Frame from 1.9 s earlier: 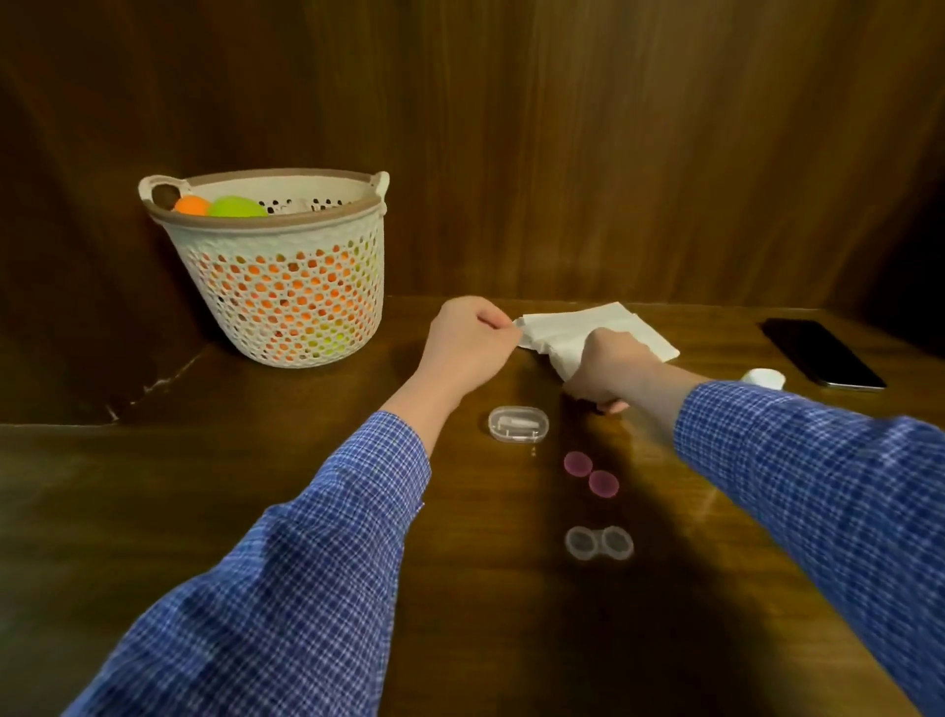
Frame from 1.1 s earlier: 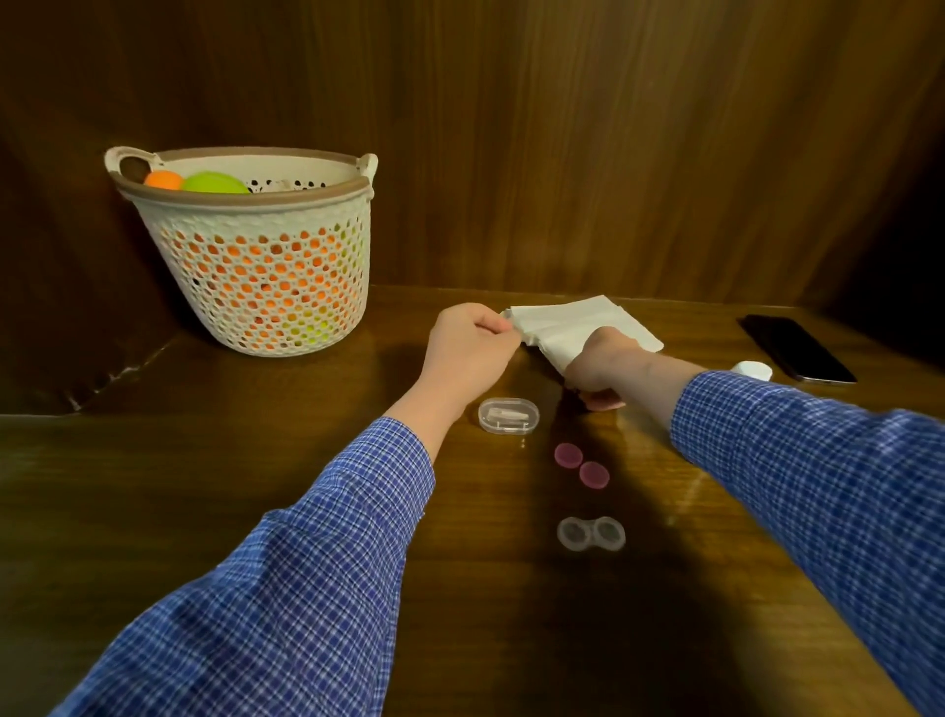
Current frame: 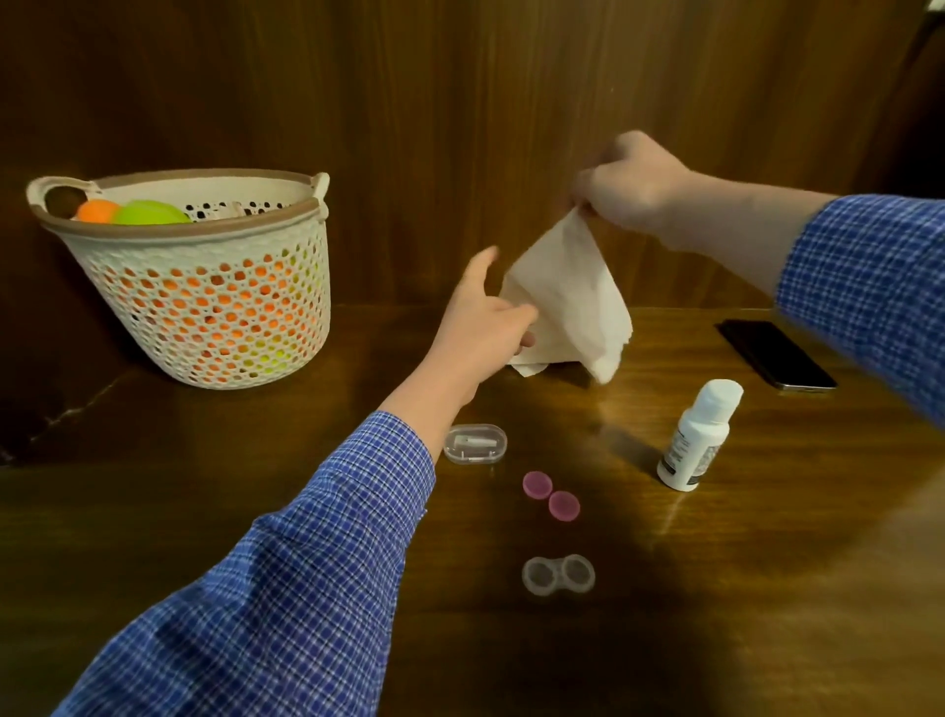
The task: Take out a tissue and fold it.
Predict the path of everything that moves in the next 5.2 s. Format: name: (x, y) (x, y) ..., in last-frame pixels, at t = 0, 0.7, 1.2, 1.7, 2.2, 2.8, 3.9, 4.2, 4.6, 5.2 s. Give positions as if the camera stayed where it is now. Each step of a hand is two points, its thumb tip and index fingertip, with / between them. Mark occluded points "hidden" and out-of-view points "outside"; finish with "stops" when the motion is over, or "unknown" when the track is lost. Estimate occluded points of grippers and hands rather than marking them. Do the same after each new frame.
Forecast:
white paper tissue: (573, 299) (528, 293) (466, 345) (456, 364) (545, 425) (554, 453) (562, 443) (570, 408) (565, 455) (561, 421)
left hand: (536, 310)/(498, 242) (500, 244)/(506, 261) (414, 284)/(417, 279) (417, 294)/(434, 295) (488, 320)/(481, 360) (453, 379)/(472, 385) (533, 399)/(555, 375) (522, 404)/(546, 350) (500, 394)/(529, 416) (543, 413)/(544, 373)
right hand: (568, 193)/(570, 190) (547, 161)/(561, 162) (529, 420)/(527, 423) (529, 331)/(519, 350) (631, 423)/(629, 383) (630, 429)/(620, 410) (593, 398)/(568, 416) (611, 397)/(574, 389) (619, 413)/(620, 438) (596, 432)/(605, 358)

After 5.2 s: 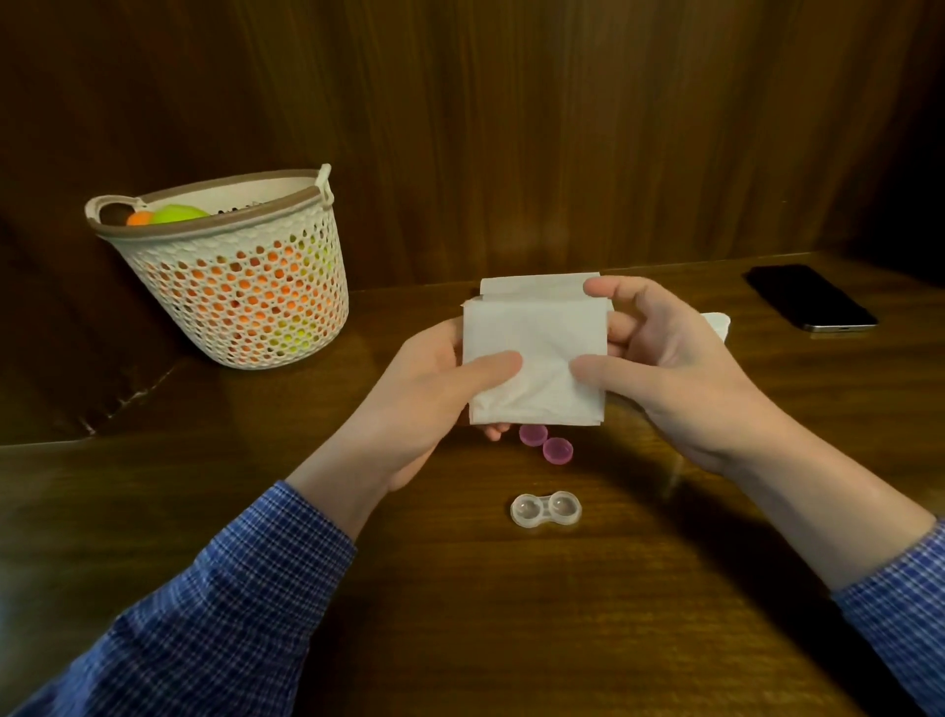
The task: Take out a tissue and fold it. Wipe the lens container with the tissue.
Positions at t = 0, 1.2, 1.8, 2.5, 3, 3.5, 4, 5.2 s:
white paper tissue: (536, 362) (552, 422) (564, 380) (544, 379) (548, 384) (567, 400) (586, 480) (581, 466)
clear two-well contact lens container: (545, 509) (545, 509) (545, 509) (545, 509) (545, 509) (545, 509) (547, 509) (540, 472)
left hand: (515, 355)/(519, 319) (528, 378)/(530, 378) (530, 378)/(547, 369) (525, 386)/(534, 371) (537, 395)/(537, 372) (539, 416)/(545, 411) (544, 521)/(541, 502) (534, 485)/(533, 458)
right hand: (570, 370)/(576, 298) (571, 416)/(546, 354) (560, 376)/(541, 374) (549, 384)/(541, 374) (540, 388)/(537, 382) (553, 409)/(546, 413) (582, 490)/(556, 483) (549, 475)/(551, 477)

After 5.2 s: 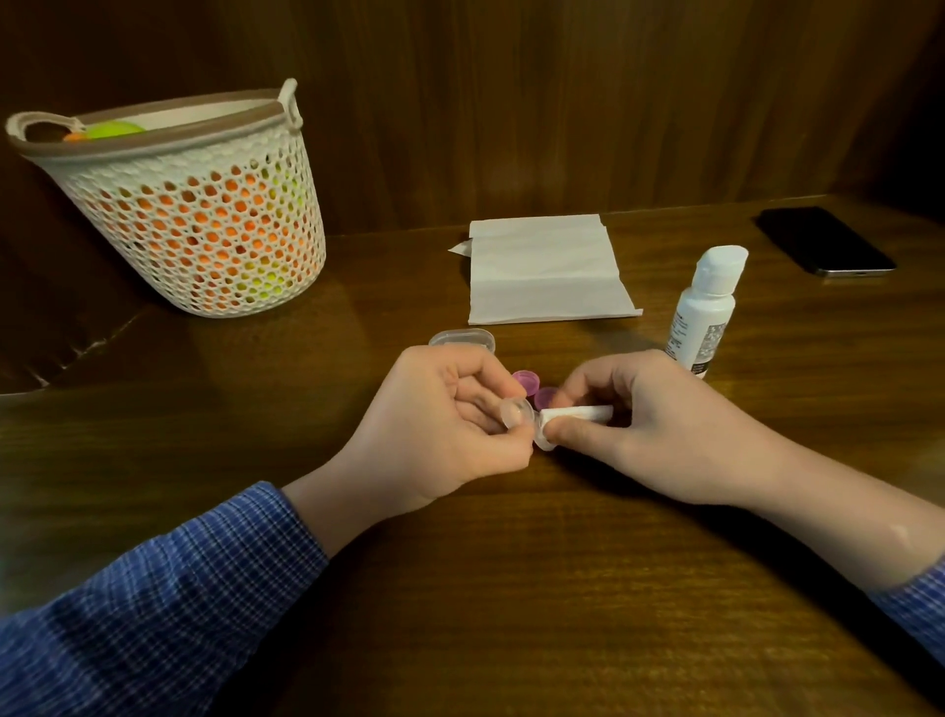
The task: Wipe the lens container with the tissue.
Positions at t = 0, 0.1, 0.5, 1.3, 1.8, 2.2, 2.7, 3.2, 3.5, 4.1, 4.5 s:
white paper tissue: (576, 415) (578, 418) (587, 387) (579, 386) (571, 409) (577, 422) (553, 451) (586, 411) (585, 408) (585, 382) (588, 363)
clear two-well contact lens container: (532, 423) (534, 425) (542, 381) (530, 386) (539, 391) (546, 401) (536, 430) (541, 392) (549, 396) (545, 409) (543, 392)
left hand: (525, 437)/(524, 407) (526, 443)/(526, 410) (545, 418)/(565, 371) (537, 404)/(551, 377) (536, 408)/(550, 373) (544, 426)/(556, 384) (544, 452)/(563, 457) (544, 417)/(550, 377) (552, 408)/(563, 353) (535, 404)/(560, 379) (532, 379)/(565, 367)
right hand: (541, 425)/(543, 428) (540, 429)/(539, 432) (553, 385)/(550, 409) (553, 390)/(539, 392) (553, 386)/(558, 401) (550, 414)/(556, 425) (547, 450)/(560, 451) (542, 403)/(561, 408) (545, 396)/(547, 410) (542, 378)/(555, 385) (551, 364)/(561, 368)

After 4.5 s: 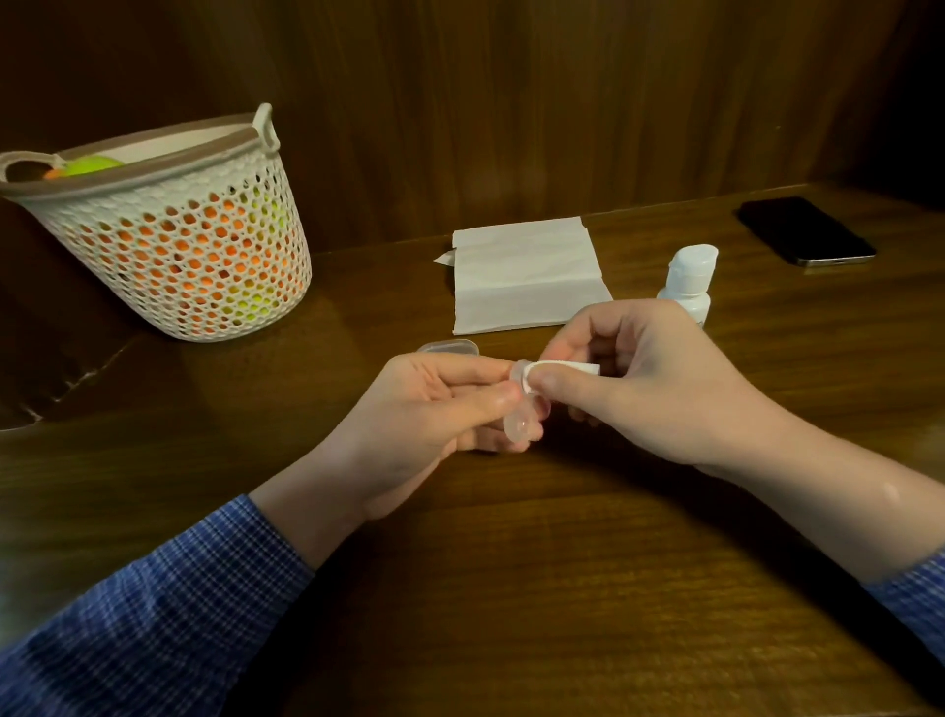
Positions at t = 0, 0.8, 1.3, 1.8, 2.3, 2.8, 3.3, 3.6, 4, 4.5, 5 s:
white paper tissue: (564, 370) (563, 383) (571, 349) (548, 387) (558, 404) (561, 409) (555, 388) (563, 405) (565, 416) (569, 368) (559, 396)
clear two-well contact lens container: (518, 402) (526, 417) (502, 377) (509, 376) (523, 392) (525, 386) (505, 368) (522, 397) (529, 417) (525, 406) (525, 429)
left hand: (510, 389)/(543, 375) (511, 410)/(537, 403) (491, 373)/(525, 355) (500, 375)/(523, 355) (518, 400)/(537, 378) (518, 390)/(537, 377) (512, 387)/(516, 335) (532, 406)/(535, 359) (533, 417)/(536, 374) (517, 391)/(542, 383) (514, 407)/(537, 393)
right hand: (528, 373)/(538, 376) (520, 388)/(538, 391) (542, 348)/(552, 346) (519, 392)/(526, 388) (514, 415)/(537, 414) (515, 403)/(536, 410) (515, 379)/(527, 394) (521, 399)/(518, 413) (529, 407)/(530, 413) (528, 373)/(532, 369) (520, 394)/(527, 398)

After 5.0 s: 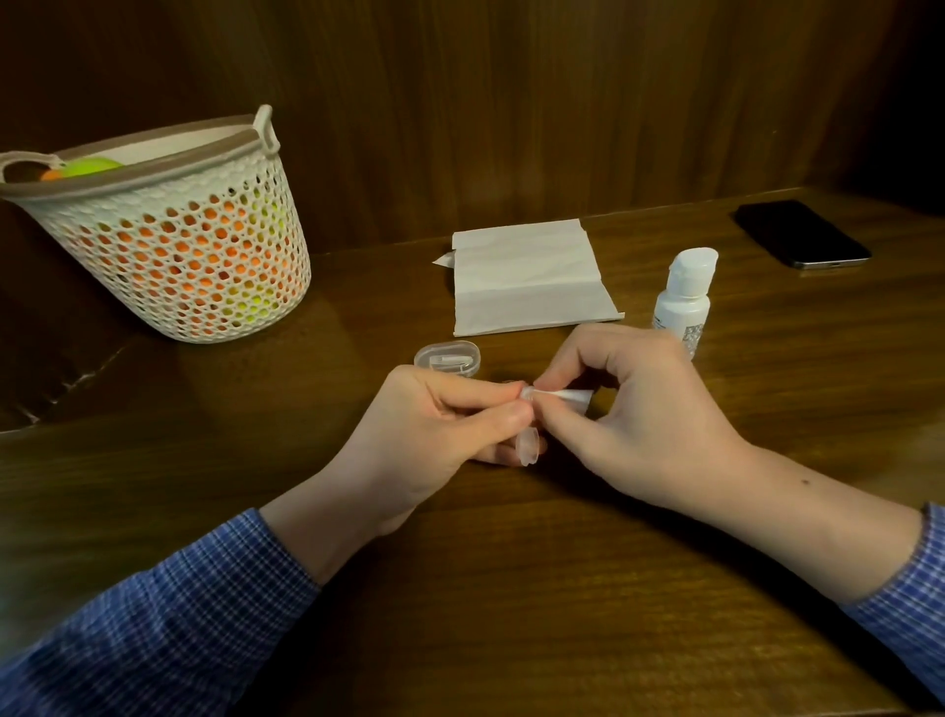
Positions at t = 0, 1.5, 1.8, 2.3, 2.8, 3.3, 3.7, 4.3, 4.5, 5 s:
white paper tissue: (561, 398) (555, 389) (558, 368) (546, 361) (517, 360) (520, 373) (519, 386) (550, 376) (547, 387) (556, 387)
clear two-well contact lens container: (527, 430) (517, 421) (519, 406) (512, 384) (511, 381) (505, 375) (492, 346) (510, 405) (512, 414) (529, 408)
left hand: (517, 408)/(538, 395) (510, 399)/(535, 392) (514, 380)/(543, 363) (509, 362)/(541, 356) (506, 366)/(539, 367) (490, 351)/(516, 335) (490, 361)/(484, 315) (514, 382)/(534, 370) (512, 388)/(525, 374) (535, 431)/(556, 359)
right hand: (522, 396)/(530, 400) (516, 385)/(522, 388) (525, 371)/(531, 373) (520, 361)/(535, 352) (520, 369)/(518, 352) (527, 385)/(515, 372) (523, 393)/(509, 388) (526, 374)/(528, 375) (522, 388)/(521, 392) (528, 386)/(548, 373)

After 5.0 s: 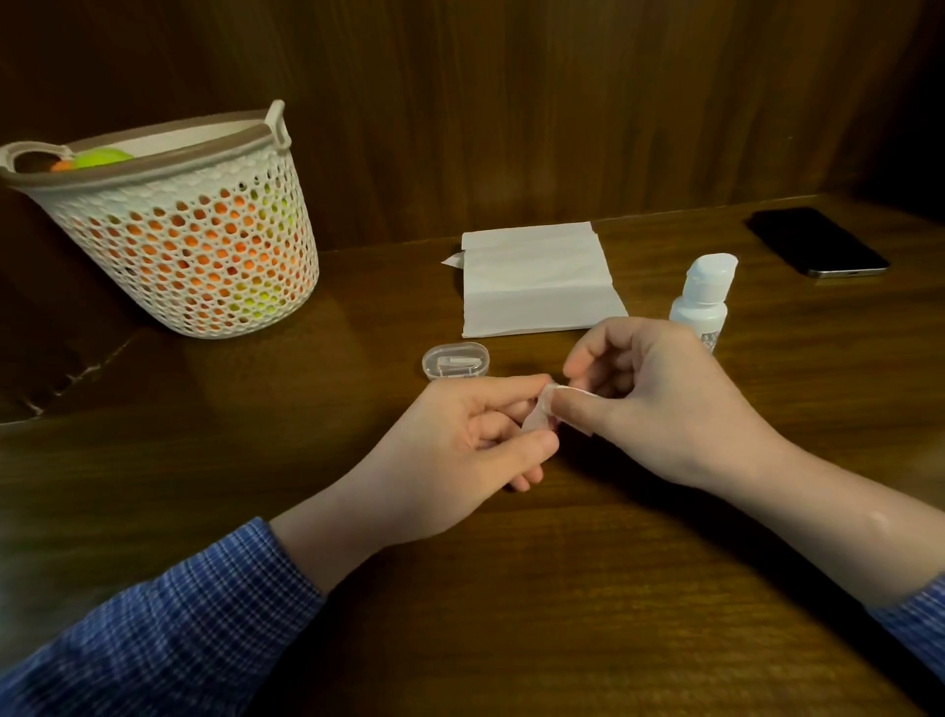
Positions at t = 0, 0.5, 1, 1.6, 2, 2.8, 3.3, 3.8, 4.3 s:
white paper tissue: (569, 392) (574, 406) (563, 417) (573, 414) (575, 377) (549, 405) (555, 405) (567, 403) (576, 453)
clear two-well contact lens container: (540, 412) (532, 415) (541, 389) (535, 400) (514, 377) (528, 401) (534, 401) (532, 408) (497, 425)
left hand: (547, 437)/(569, 363) (542, 436)/(563, 391) (538, 407)/(563, 363) (530, 426)/(538, 438) (528, 396)/(546, 418) (525, 405)/(522, 454) (528, 399)/(516, 456) (529, 391)/(516, 472) (497, 408)/(477, 457)
right hand: (540, 390)/(560, 378) (533, 410)/(536, 374) (530, 397)/(539, 352) (528, 416)/(544, 379) (544, 370)/(570, 325) (536, 400)/(542, 351) (536, 402)/(553, 360) (527, 401)/(545, 360) (531, 425)/(525, 444)

